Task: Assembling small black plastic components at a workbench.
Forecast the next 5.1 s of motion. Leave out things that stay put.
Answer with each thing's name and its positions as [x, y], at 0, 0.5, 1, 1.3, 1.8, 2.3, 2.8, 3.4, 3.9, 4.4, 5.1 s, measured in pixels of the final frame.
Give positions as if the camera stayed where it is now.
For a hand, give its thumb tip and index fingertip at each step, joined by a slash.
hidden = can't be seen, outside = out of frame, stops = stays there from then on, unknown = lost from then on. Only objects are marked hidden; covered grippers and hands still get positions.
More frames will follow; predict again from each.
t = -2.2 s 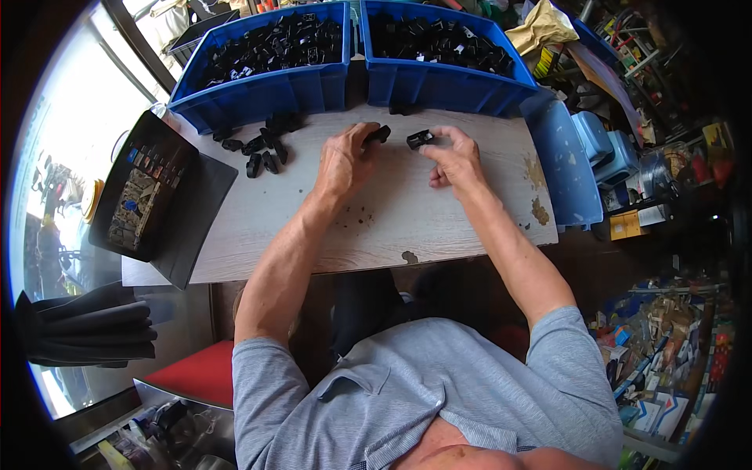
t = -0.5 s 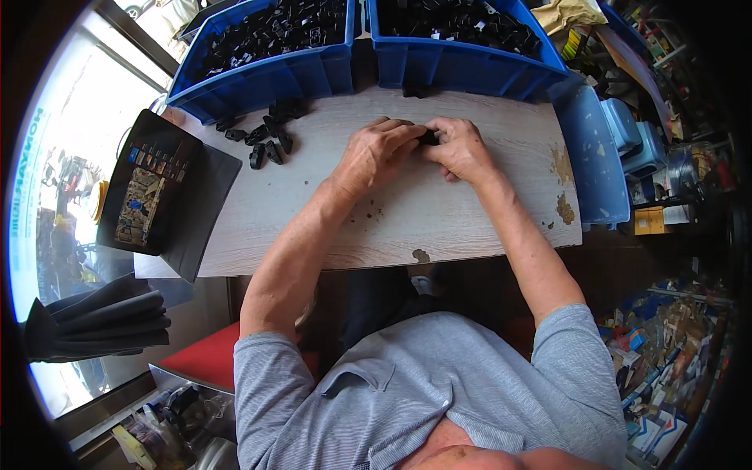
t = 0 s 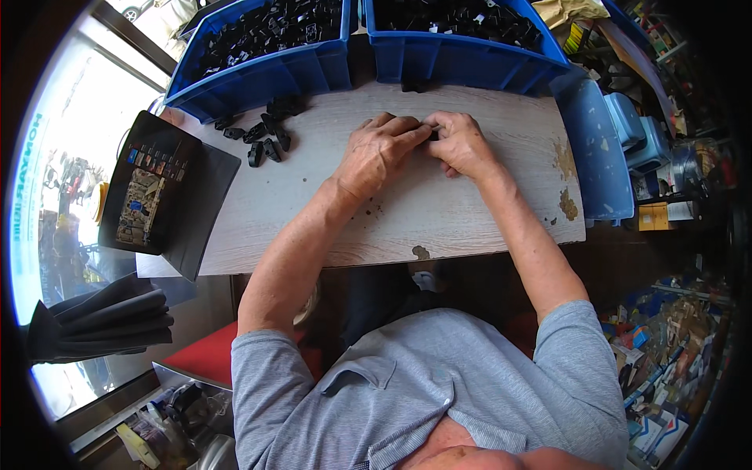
black plastic housing: [414, 86] [414, 86] [414, 86] [414, 86] [414, 86] [414, 86] [404, 88] [394, 105] [392, 114] [396, 142] [404, 145]
small black plastic insert: [255, 154] [255, 154] [281, 147] [298, 143] [329, 137] [348, 137] [348, 136] [345, 137] [349, 137] [386, 141] hidden
left hand: [407, 145]/[427, 127] [410, 146]/[425, 127] [260, 148]/[257, 136] [261, 143]/[262, 124] [331, 153]/[326, 142] [344, 149]/[343, 136] [342, 148]/[343, 133] [338, 148]/[340, 132] [342, 149]/[345, 131] [376, 142]/[387, 127] [379, 157]/[395, 138]
right hand: [425, 146]/[421, 132] [426, 143]/[421, 129] [421, 136]/[429, 123] [428, 133]/[435, 125] [533, 96]/[536, 97] [423, 85]/[437, 75] [417, 92]/[429, 89] [410, 111]/[416, 106] [403, 124]/[408, 109] [406, 153]/[401, 137] [407, 154]/[400, 139]

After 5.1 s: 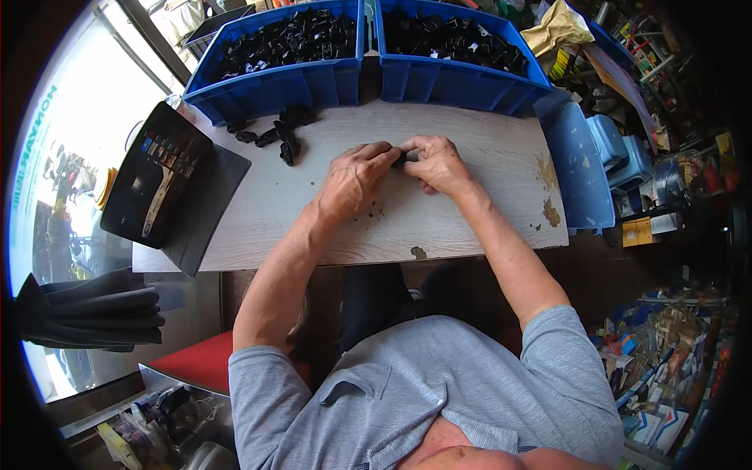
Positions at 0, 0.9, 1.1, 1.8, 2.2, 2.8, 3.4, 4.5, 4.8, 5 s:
black plastic housing: [405, 156] [515, 132] hidden hidden hidden hidden hidden hidden hidden hidden
left hand: [380, 167]/[396, 151] [367, 162]/[372, 148] [365, 162]/[369, 148] [360, 162]/[362, 151] [359, 183]/[361, 169] [323, 321]/[317, 313] [242, 379]/[230, 375] [241, 373]/[229, 369] [238, 370]/[229, 366] [237, 365]/[227, 362]
right hand: [405, 167]/[399, 154] [510, 139]/[510, 139] [551, 145]/[549, 148] [515, 174]/[514, 174] [524, 176]/[522, 171] [542, 166]/[540, 163] [552, 152]/[553, 156] [549, 161]/[552, 159] [527, 163]/[529, 161] [526, 165]/[527, 164]

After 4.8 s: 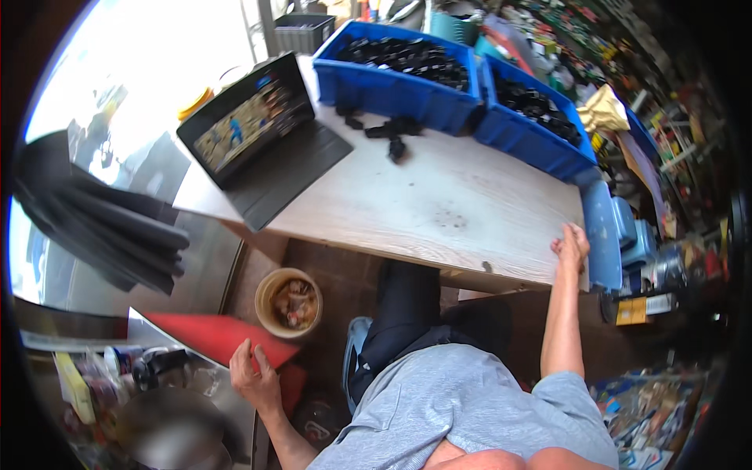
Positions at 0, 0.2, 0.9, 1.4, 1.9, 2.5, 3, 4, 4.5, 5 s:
handful of black plastic housings: hidden hidden hidden hidden hidden hidden hidden [557, 120] [566, 102] [557, 157]
left hand: [256, 349]/[247, 341] [255, 343]/[246, 337] [380, 237]/[386, 224] [552, 137]/[557, 118] [562, 156]/[566, 128] [549, 145]/[554, 126] [550, 147]/[544, 129] [560, 130]/[556, 115] [575, 114]/[573, 96] [559, 172]/[578, 152]
right hand: [564, 223]/[565, 222] [565, 223]/[565, 223] [572, 193]/[569, 196] [577, 180]/[568, 181] [579, 178]/[567, 181] [579, 181]/[570, 187] [581, 183]/[571, 186] [579, 182]/[570, 187] [574, 179]/[566, 182] [573, 177]/[564, 181]

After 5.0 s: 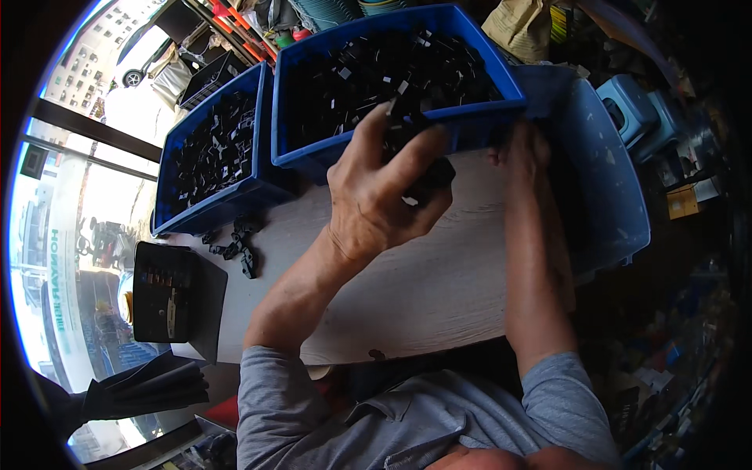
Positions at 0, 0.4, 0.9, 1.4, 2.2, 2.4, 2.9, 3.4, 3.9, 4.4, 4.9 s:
handful of black plastic housings: [417, 159] [412, 185] [401, 184] [401, 184] [401, 184] [401, 184] [401, 184] [401, 184] [401, 184] [401, 184] hidden
handful of black plastic housings: hidden hidden hidden hidden hidden [358, 91] [350, 80] [347, 79] [336, 51] [436, 183] [409, 189]
left hand: [436, 178]/[445, 132] [427, 199]/[433, 169] [362, 131]/[349, 94] [387, 115]/[372, 87] [389, 113]/[364, 92] [392, 105]/[373, 86] [380, 96]/[370, 86] [377, 82]/[373, 70] [351, 51]/[344, 42] [409, 159]/[417, 150] [416, 185]/[415, 161]
right hand: [518, 114]/[506, 127] [518, 117]/[506, 125] [520, 116]/[509, 126] [528, 115]/[520, 129] [530, 111]/[522, 123] [530, 111]/[522, 122] [530, 112]/[522, 120] [530, 114]/[522, 124] [516, 115]/[503, 123] [512, 115]/[494, 129] [517, 113]/[504, 125]

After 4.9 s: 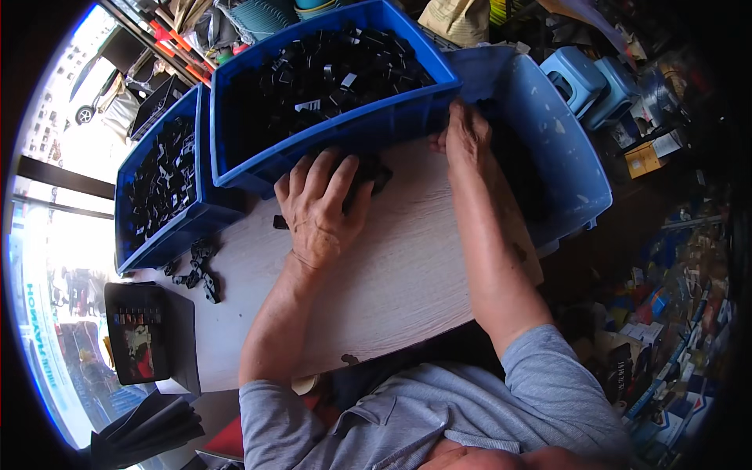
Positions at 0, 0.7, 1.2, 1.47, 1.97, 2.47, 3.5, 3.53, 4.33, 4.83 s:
handful of black plastic housings: [343, 188] [323, 197] [323, 197] [323, 197] [323, 197] [323, 197] [323, 197] [323, 197] [323, 197] hidden
handful of black plastic housings: hidden hidden hidden hidden hidden hidden [337, 83] [336, 82] [292, 50] [306, 169]
left hand: [360, 184]/[354, 160] [356, 176]/[365, 152] [337, 140]/[337, 110] [343, 104]/[331, 59] [359, 108]/[354, 68] [349, 109]/[348, 74] [347, 94]/[345, 76] [345, 93]/[344, 75] [317, 61]/[308, 40] [332, 189]/[335, 168]

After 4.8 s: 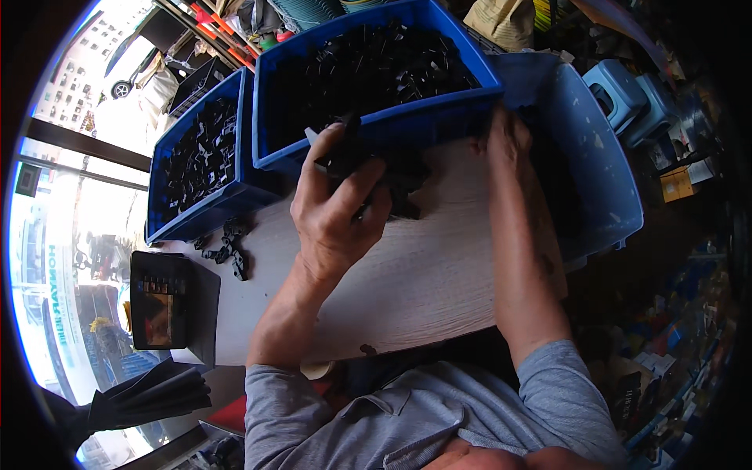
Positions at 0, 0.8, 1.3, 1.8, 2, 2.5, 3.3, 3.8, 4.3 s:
handful of black plastic housings: [349, 159] [370, 191] [363, 230] stops
handful of black plastic housings: hidden hidden hidden hidden hidden hidden [337, 74] [326, 61] [327, 104]
left hand: [372, 181]/[378, 161] [379, 199]/[376, 160] [369, 183]/[374, 166] [355, 78]/[330, 34] [352, 92]/[335, 50] [354, 91]/[342, 54] [350, 77]/[341, 64] [340, 57]/[333, 48] [356, 101]/[340, 71]

